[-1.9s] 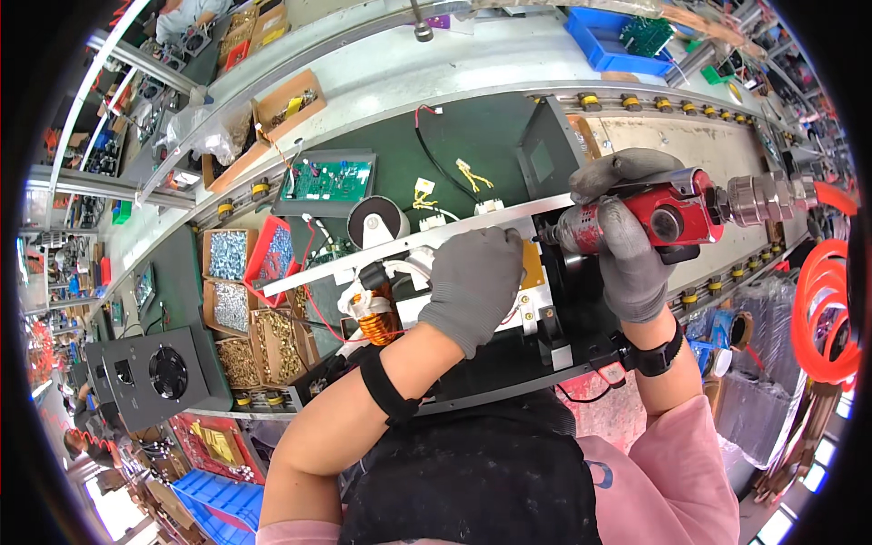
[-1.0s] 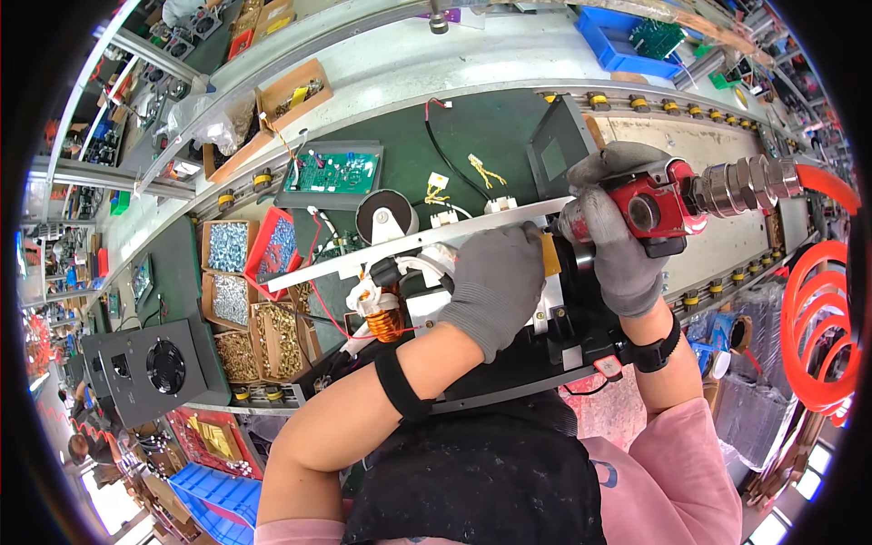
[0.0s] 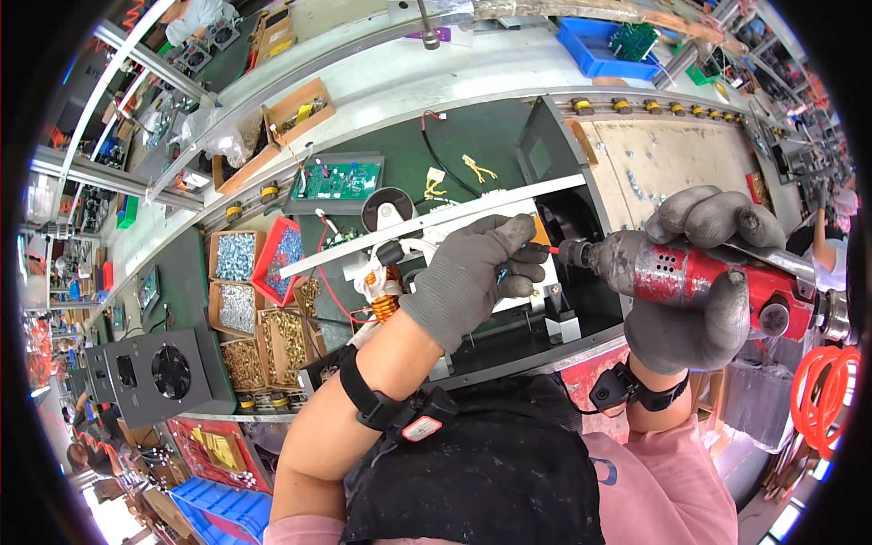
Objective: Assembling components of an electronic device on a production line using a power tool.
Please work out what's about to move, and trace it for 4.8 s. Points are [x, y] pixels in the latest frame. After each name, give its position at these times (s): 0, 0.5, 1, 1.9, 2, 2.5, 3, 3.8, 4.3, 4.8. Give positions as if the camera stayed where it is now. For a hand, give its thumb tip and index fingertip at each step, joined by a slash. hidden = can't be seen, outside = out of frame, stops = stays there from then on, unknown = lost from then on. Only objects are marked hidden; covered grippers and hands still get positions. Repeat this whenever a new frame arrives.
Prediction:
red pneumatic screwdriver: [695, 279] [681, 245] [630, 252] [611, 265] [607, 282] [621, 271] [628, 258] [653, 347] [645, 357] [629, 328]
left hand: [522, 221]/[530, 233] [515, 218]/[519, 244] [528, 332]/[522, 341] [530, 342]/[531, 352] [528, 343]/[530, 352] [532, 346]/[533, 351] [531, 346]/[532, 350] [499, 285]/[520, 316] [508, 290]/[515, 325] [513, 281]/[519, 323]
right hand: [730, 295]/[743, 202] [719, 267]/[724, 176] [606, 238]/[633, 201] [581, 251]/[605, 216] [585, 279]/[610, 241] [628, 266]/[647, 222] [666, 250]/[666, 202] [698, 376]/[725, 284] [683, 388]/[699, 317] [652, 377]/[671, 300]

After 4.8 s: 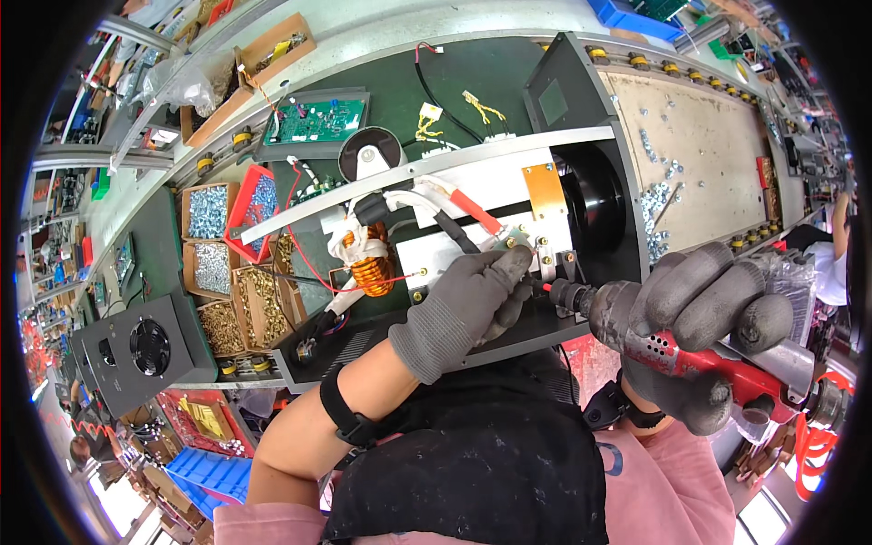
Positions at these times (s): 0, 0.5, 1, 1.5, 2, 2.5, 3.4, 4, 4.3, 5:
red pneumatic screwdriver: [688, 354] [657, 260] [644, 224] [645, 225] [734, 264] [733, 240] [630, 120] [635, 125] [733, 296] [725, 295]
left hand: [523, 248]/[525, 296] [549, 305]/[532, 333] [547, 314]/[539, 327] [503, 216]/[514, 218] [490, 156]/[514, 201] [505, 156]/[522, 237] [513, 231]/[525, 248] [494, 216]/[504, 222] [494, 174]/[515, 217] [525, 177]/[534, 220]
right hand: [701, 418]/[746, 334] [659, 273]/[695, 202] [579, 193]/[605, 163] [586, 187]/[611, 163] [774, 336]/[798, 211] [778, 285]/[785, 168] [571, 112]/[594, 66] [593, 123]/[609, 74] [776, 366]/[797, 230] [745, 345]/[777, 215]

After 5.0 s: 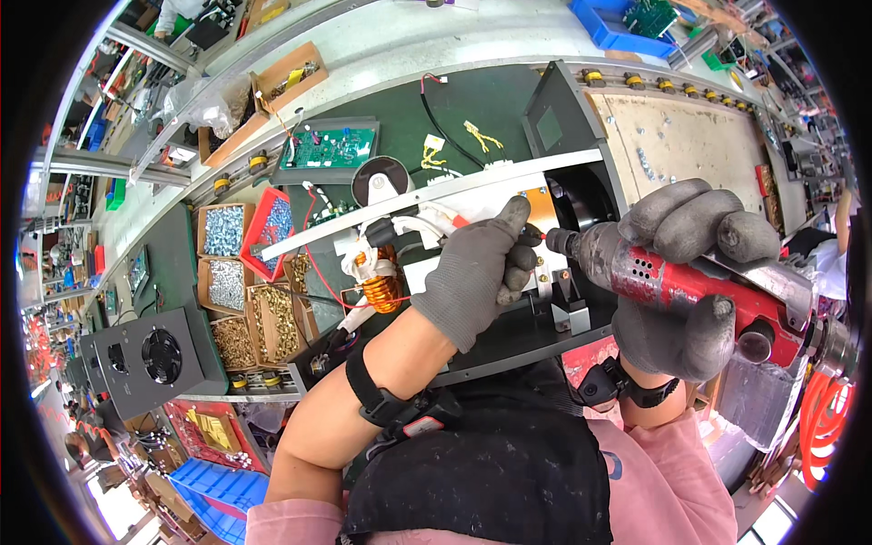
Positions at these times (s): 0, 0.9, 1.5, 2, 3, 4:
red pneumatic screwdriver: [684, 286] [667, 227] [696, 252] [668, 219] [645, 189] [616, 146]
left hand: [518, 200]/[529, 240] [522, 216]/[540, 241] [549, 257]/[548, 238] [525, 243]/[515, 220] [431, 228]/[445, 229] [441, 236]/[457, 239]
right hand: [710, 331]/[728, 208] [665, 214]/[666, 162] [748, 280]/[734, 190] [639, 211]/[661, 157] [622, 175]/[636, 118] [576, 124]/[604, 93]

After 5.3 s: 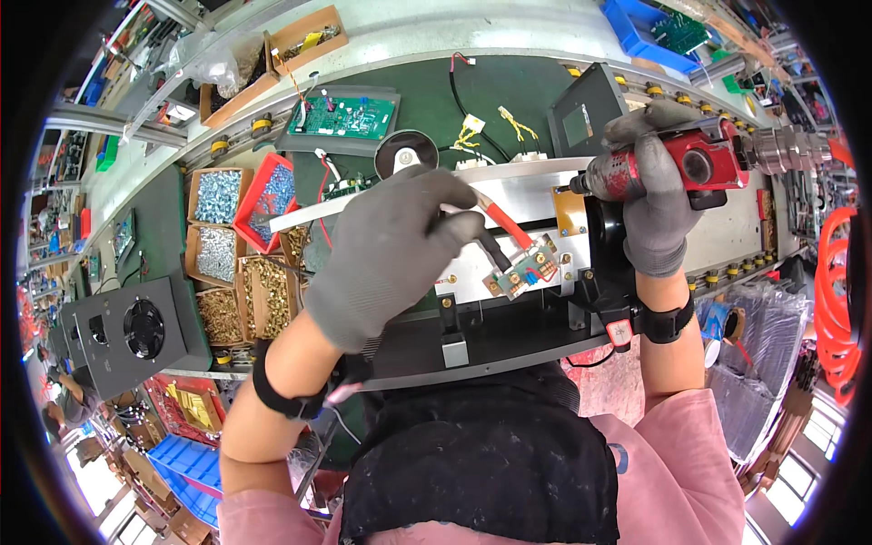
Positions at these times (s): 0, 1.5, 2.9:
red pneumatic screwdriver: [668, 163] hidden [608, 378]
left hand: [472, 220]/[458, 205] [220, 198]/[231, 182] [222, 334]/[216, 322]
right hand: [638, 146]/[653, 109] [559, 371]/[586, 358] [657, 412]/[669, 408]

